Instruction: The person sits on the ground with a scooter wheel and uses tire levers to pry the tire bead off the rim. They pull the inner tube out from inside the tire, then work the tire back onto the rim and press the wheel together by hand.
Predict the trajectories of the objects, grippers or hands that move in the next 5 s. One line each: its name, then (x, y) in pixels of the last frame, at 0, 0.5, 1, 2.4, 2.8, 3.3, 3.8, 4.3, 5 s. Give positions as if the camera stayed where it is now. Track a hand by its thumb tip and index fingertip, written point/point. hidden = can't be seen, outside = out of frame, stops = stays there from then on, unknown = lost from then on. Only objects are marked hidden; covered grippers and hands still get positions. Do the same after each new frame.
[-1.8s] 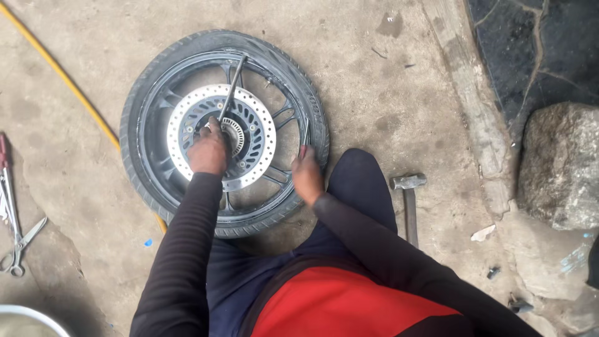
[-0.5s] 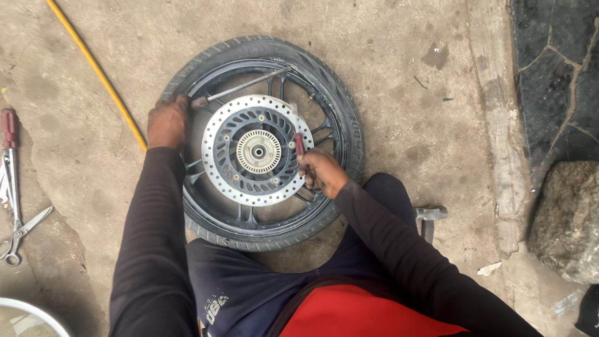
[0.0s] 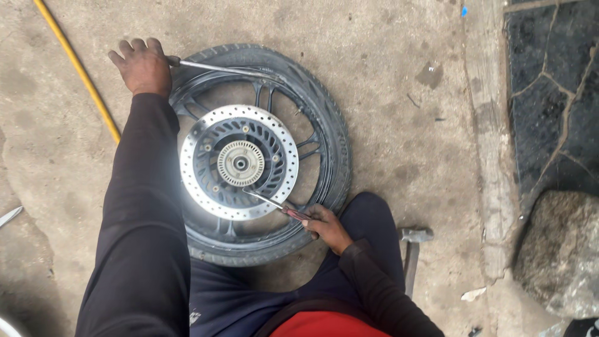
scooter wheel with tire and brake disc: (241, 161) (241, 161) (237, 156) (233, 150) (232, 150) (234, 147) (230, 144) (227, 145) (221, 138)
long tire lever with brown handle: (206, 66) (236, 43) (268, 20) stops
short tire lever with red handle: (279, 206) (273, 219) (272, 221) (310, 81) (291, 61) (290, 58) (283, 50) (289, 47) (292, 48)
left hand: (174, 51)/(150, 35) outside/(260, 2) (236, 38)/(216, 54) (243, 37)/(215, 25) (240, 48)/(215, 30) (246, 55)/(219, 31) (243, 52)/(222, 25) (244, 49)/(225, 18) (254, 30)/(219, 6)
right hand: (305, 222)/(304, 218) (298, 220)/(297, 219) (300, 219)/(299, 217) (313, 83)/(315, 82) (288, 57)/(298, 64) (287, 52)/(296, 60) (277, 46)/(282, 55) (285, 43)/(294, 54) (286, 50)/(302, 52)

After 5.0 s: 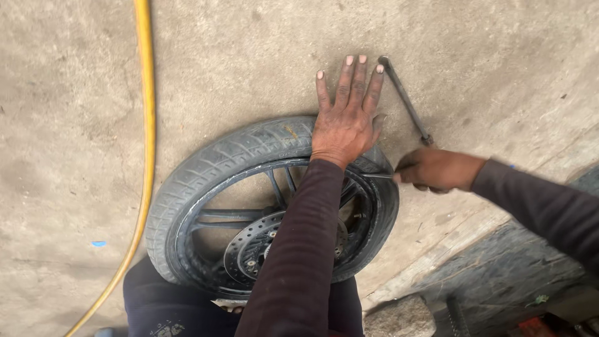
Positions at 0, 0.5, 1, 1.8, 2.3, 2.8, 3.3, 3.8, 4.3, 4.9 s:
scooter wheel with tire and brake disc: (278, 225) (276, 221) (281, 226) (289, 233) (292, 235) (292, 235) (293, 234) (280, 227) (283, 234) (256, 202)
short tire lever with red handle: (398, 177) (382, 205) (358, 209) (318, 207) (293, 175) (333, 217) (284, 173) (311, 272) (313, 303) (316, 284)
left hand: (384, 117)/(380, 66) (388, 114)/(379, 61) (372, 113)/(357, 58) (353, 109)/(337, 55) (345, 108)/(333, 53) (338, 107)/(327, 50) (334, 103)/(324, 47) (337, 87)/(323, 31) (337, 185)/(335, 161) (299, 262)/(292, 231)
right hand: (393, 181)/(400, 184) (384, 210)/(380, 202) (357, 215)/(356, 205) (306, 216)/(306, 198) (259, 191)/(274, 175) (322, 233)/(310, 219) (250, 182)/(243, 166) (309, 289)/(305, 291) (313, 315)/(304, 303) (320, 291)/(309, 281)

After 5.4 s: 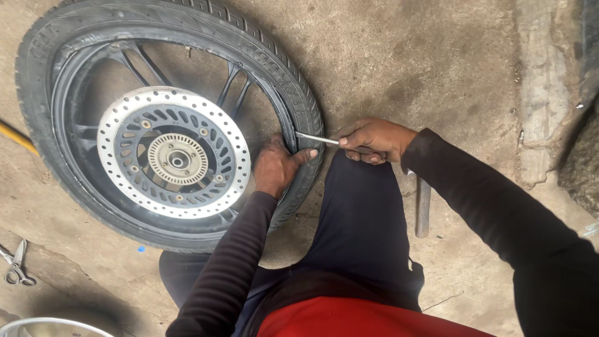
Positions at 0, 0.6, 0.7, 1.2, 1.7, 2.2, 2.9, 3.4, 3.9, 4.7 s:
scooter wheel with tire and brake disc: (175, 140) (180, 136) (182, 131) (188, 122) (181, 129) (179, 142) (181, 143) (189, 123) (187, 114) (180, 131)
short tire lever with red handle: (337, 142) (287, 154) (276, 153) (272, 124) (311, 119) (339, 145) (290, 152) (289, 135) (284, 47) (342, 128)
left hand: (316, 154)/(280, 141) (303, 172)/(285, 146) (292, 188)/(275, 161) (297, 203)/(267, 171) (322, 151)/(282, 133) (320, 155)/(284, 145) (310, 157)/(291, 144) (303, 198)/(286, 167) (317, 168)/(286, 130) (318, 149)/(287, 134)
right hand: (340, 144)/(328, 146) (260, 168)/(266, 160) (253, 169)/(259, 158) (267, 127)/(258, 127) (315, 128)/(320, 118) (347, 139)/(338, 148) (271, 150)/(274, 150) (270, 149)/(273, 140) (278, 67)/(274, 54) (351, 125)/(340, 125)

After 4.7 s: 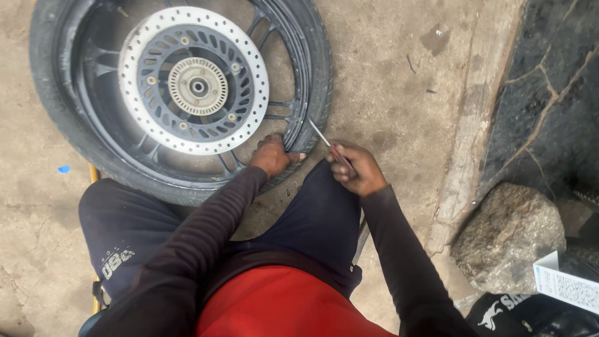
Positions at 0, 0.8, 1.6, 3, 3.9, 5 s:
scooter wheel with tire and brake disc: (193, 82) (184, 90) (196, 79) (188, 88) (185, 98) (204, 70)
short tire lever with red handle: (331, 148) (291, 137) (299, 88) (319, 149) (299, 149) (302, 122)
left hand: (304, 157)/(279, 137) (287, 155)/(275, 138) (294, 169)/(279, 128) (304, 161)/(284, 109) (286, 151)/(284, 119) (244, 192)/(238, 156)
right hand: (340, 148)/(330, 146) (279, 135)/(284, 132) (287, 99)/(295, 80) (326, 142)/(321, 149) (292, 154)/(290, 148) (287, 130)/(296, 119)

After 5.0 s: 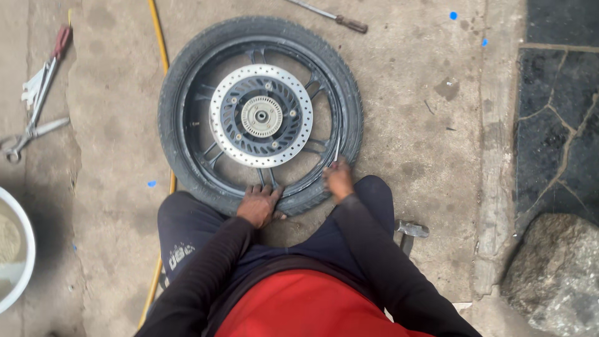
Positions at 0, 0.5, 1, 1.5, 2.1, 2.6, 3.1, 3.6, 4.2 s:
scooter wheel with tire and brake disc: (261, 116) (253, 125) (244, 133) (242, 137) (244, 137) (244, 137) (250, 133) (257, 128) (256, 123)
short tire lever with red handle: (336, 159) (371, 178) (365, 173) (356, 173) (355, 177) (348, 177) (313, 167) (335, 221) (387, 181)
left hand: (284, 218)/(281, 186) (336, 193)/(317, 164) (335, 188)/(312, 173) (333, 191)/(310, 177) (335, 190)/(312, 177) (333, 190)/(314, 172) (311, 190)/(306, 173) (299, 219)/(281, 201) (274, 226)/(273, 192)
right hand: (323, 165)/(331, 158) (376, 179)/(369, 176) (367, 172)/(360, 176) (362, 170)/(358, 173) (361, 174)/(355, 178) (348, 175)/(340, 174) (298, 166)/(309, 164) (331, 233)/(333, 226) (384, 188)/(384, 183)

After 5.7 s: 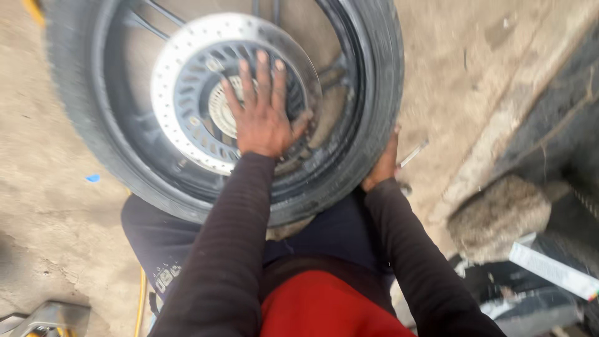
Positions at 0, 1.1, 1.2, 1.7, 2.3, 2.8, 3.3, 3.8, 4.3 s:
scooter wheel with tire and brake disc: (230, 94) (244, 74) (244, 73) (243, 78) (240, 86) (240, 91) (244, 89) (239, 91) (239, 92)
left hand: (310, 113)/(277, 60) (62, 38)/(67, 44) (45, 35)/(75, 42) (89, 40)/(52, 40) outside outside outside outside outside
right hand: (398, 127)/(370, 115) (280, 165)/(286, 145) (285, 165)/(291, 145) (295, 155)/(295, 141) (198, 92)/(227, 32) (205, 98)/(230, 43) (206, 101)/(231, 47) outside outside

